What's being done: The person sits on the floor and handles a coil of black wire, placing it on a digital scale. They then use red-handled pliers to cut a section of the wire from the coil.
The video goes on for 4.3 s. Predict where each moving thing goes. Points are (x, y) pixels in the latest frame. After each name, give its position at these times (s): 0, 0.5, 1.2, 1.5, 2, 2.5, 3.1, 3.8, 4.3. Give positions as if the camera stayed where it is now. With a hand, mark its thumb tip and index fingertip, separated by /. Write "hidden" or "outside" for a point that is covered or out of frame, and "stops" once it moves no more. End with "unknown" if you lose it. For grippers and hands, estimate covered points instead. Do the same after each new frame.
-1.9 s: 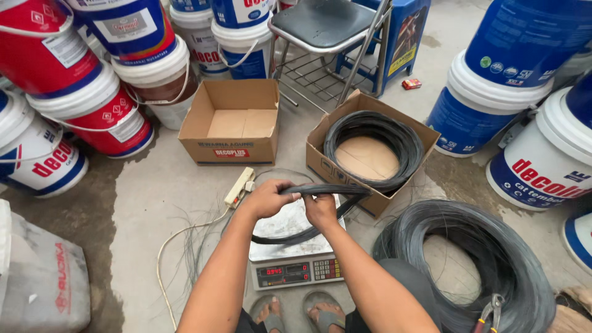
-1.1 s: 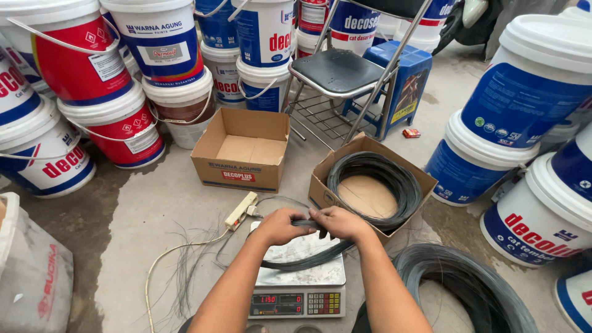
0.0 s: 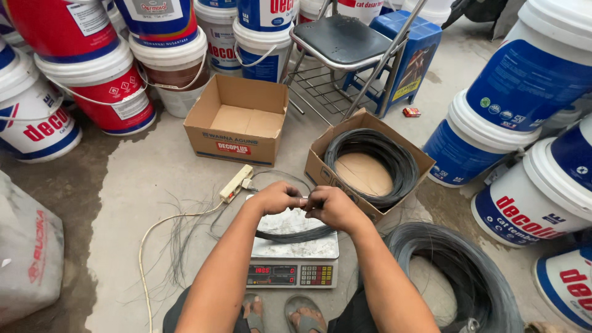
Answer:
left hand: (306, 203)/(304, 206) (314, 199)/(308, 205) (313, 202)/(312, 200) (312, 196)/(312, 197) (308, 198)/(308, 194) (314, 192)/(314, 189) (308, 196)/(306, 187) (294, 200)/(291, 186) (303, 200)/(298, 189)
right hand: (306, 217)/(306, 211) (308, 210)/(307, 203) (311, 211)/(312, 194) (312, 201)/(314, 191) (316, 205)/(309, 196) (314, 203)/(316, 193) (310, 198)/(308, 185) (299, 204)/(295, 193) (306, 203)/(301, 188)

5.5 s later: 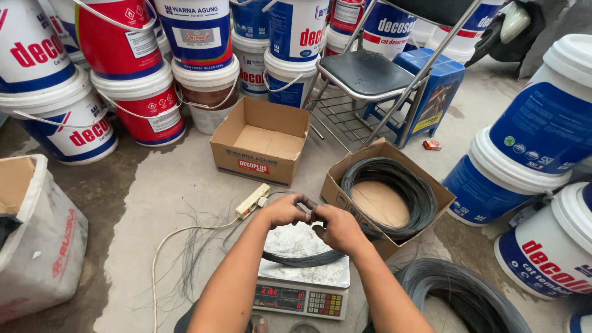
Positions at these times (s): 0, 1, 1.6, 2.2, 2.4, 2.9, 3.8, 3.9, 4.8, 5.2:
small coil of black wire: (303, 262) (302, 258) (300, 259) (306, 255) (312, 256) (315, 255) (316, 190) (316, 193) (325, 195) (323, 196)
left hand: (310, 219)/(313, 208) (310, 220)/(311, 208) (309, 223)/(309, 212) (311, 225)/(320, 208) (319, 215)/(327, 208) (323, 220)/(320, 213) (275, 200)/(267, 192) (282, 207)/(279, 195) (308, 207)/(301, 206) (302, 208)/(296, 206)
right hand: (313, 230)/(315, 220) (315, 228)/(311, 216) (315, 224)/(315, 216) (327, 218)/(331, 214) (331, 221)/(334, 215) (329, 218)/(331, 218) (361, 201)/(365, 200) (360, 200)/(362, 200) (338, 230)/(353, 191) (335, 224)/(342, 193)

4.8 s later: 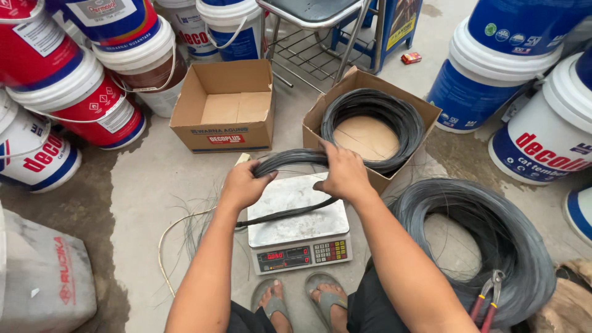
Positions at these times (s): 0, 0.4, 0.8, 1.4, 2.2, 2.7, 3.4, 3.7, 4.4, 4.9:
small coil of black wire: (290, 156) (288, 158) (274, 164) (284, 171) (282, 167) (289, 180) (207, 218) (172, 256) (163, 261) (159, 257)
left hand: (274, 176)/(268, 175) (268, 178)/(263, 178) (252, 181)/(247, 180) (262, 178)/(254, 170) (263, 182)/(257, 184) (287, 193)/(279, 191) (210, 229)/(206, 223) (175, 261)/(174, 272) (150, 263)/(154, 278) (148, 257)/(156, 272)
right hand: (314, 189)/(321, 143) (308, 184)/(309, 148) (307, 201)/(312, 190) (298, 199)/(312, 192) (305, 172)/(317, 175) (302, 190)/(314, 184) (220, 218)/(222, 211) (185, 253)/(193, 247) (160, 250)/(170, 248) (206, 242)/(206, 241)

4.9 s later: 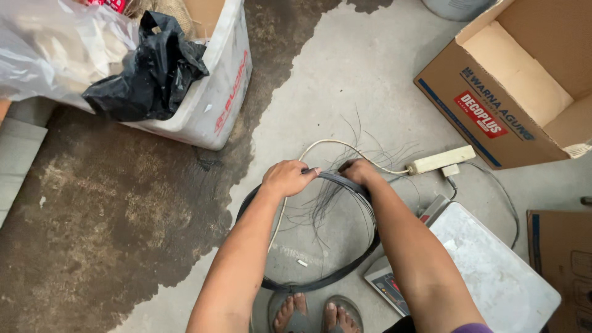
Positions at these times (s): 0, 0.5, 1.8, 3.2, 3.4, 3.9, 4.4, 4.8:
small coil of black wire: (322, 176) (319, 175) (344, 204) (353, 215) (372, 235) (482, 283) outside outside
thin strand of tie wire: (340, 178) (341, 173) (360, 168) (461, 152) (470, 169) (551, 249) outside outside
left hand: (317, 171)/(305, 183) (311, 168)/(299, 180) (349, 206)/(334, 195) (344, 209)/(328, 205) (374, 244)/(344, 220) (512, 317)/(448, 263) outside outside
right hand: (340, 175)/(339, 170) (340, 174)/(340, 169) (361, 168)/(356, 166) (480, 158)/(458, 147) (471, 164)/(496, 118) (566, 244)/(551, 224) outside outside

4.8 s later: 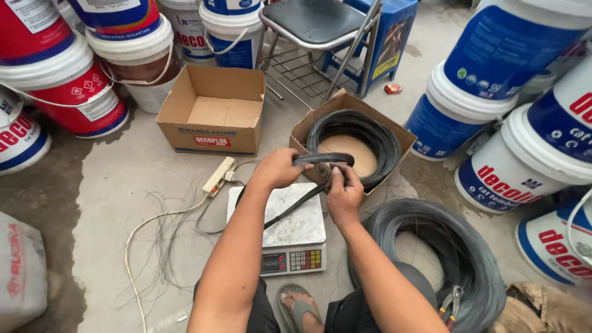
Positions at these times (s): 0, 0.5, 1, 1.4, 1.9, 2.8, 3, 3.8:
small coil of black wire: (313, 159) (302, 168) (292, 169) (289, 159) stops
thin strand of tie wire: (328, 169) (309, 176) (304, 173) (302, 176) (292, 175) (284, 181) stops
left hand: (310, 167)/(300, 167) (301, 173)/(296, 169) (293, 175)/(288, 172) (287, 166)/(273, 161) (278, 162)/(280, 155) (282, 163)/(273, 138) (282, 164)/(279, 150) (282, 163)/(276, 155)
right hand: (338, 169)/(332, 165) (312, 176)/(304, 174) (308, 170)/(305, 171) (308, 181)/(307, 176) (298, 185)/(297, 182) (289, 190)/(286, 187) (288, 192)/(285, 189) (287, 186)/(285, 183)

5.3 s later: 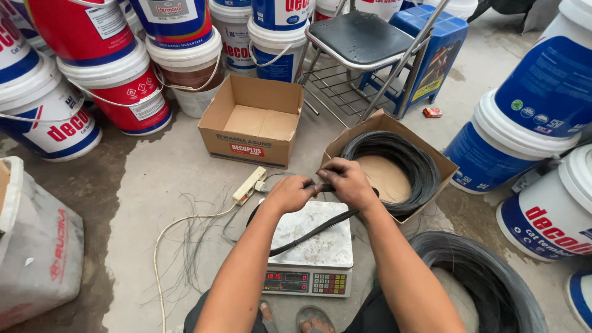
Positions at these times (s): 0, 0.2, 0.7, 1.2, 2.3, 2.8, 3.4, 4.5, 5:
small coil of black wire: (313, 232) (308, 234) (304, 237) (303, 238) (313, 236) (314, 234) (307, 233) (309, 234) (313, 234)
left hand: (320, 188)/(316, 196) (315, 188)/(314, 196) (322, 190)/(318, 198) (320, 192)/(316, 191) (333, 201)/(324, 210) (335, 205)/(322, 208) (319, 190)/(320, 196) (330, 200)/(318, 199) (322, 194)/(316, 205)
right hand: (320, 173)/(317, 172) (323, 196)/(321, 194) (321, 206)/(316, 205) (325, 208)/(331, 170) (334, 196)/(334, 184) (327, 188)/(327, 188) (331, 198)/(327, 196) (333, 199)/(331, 192) (331, 188)/(336, 179)

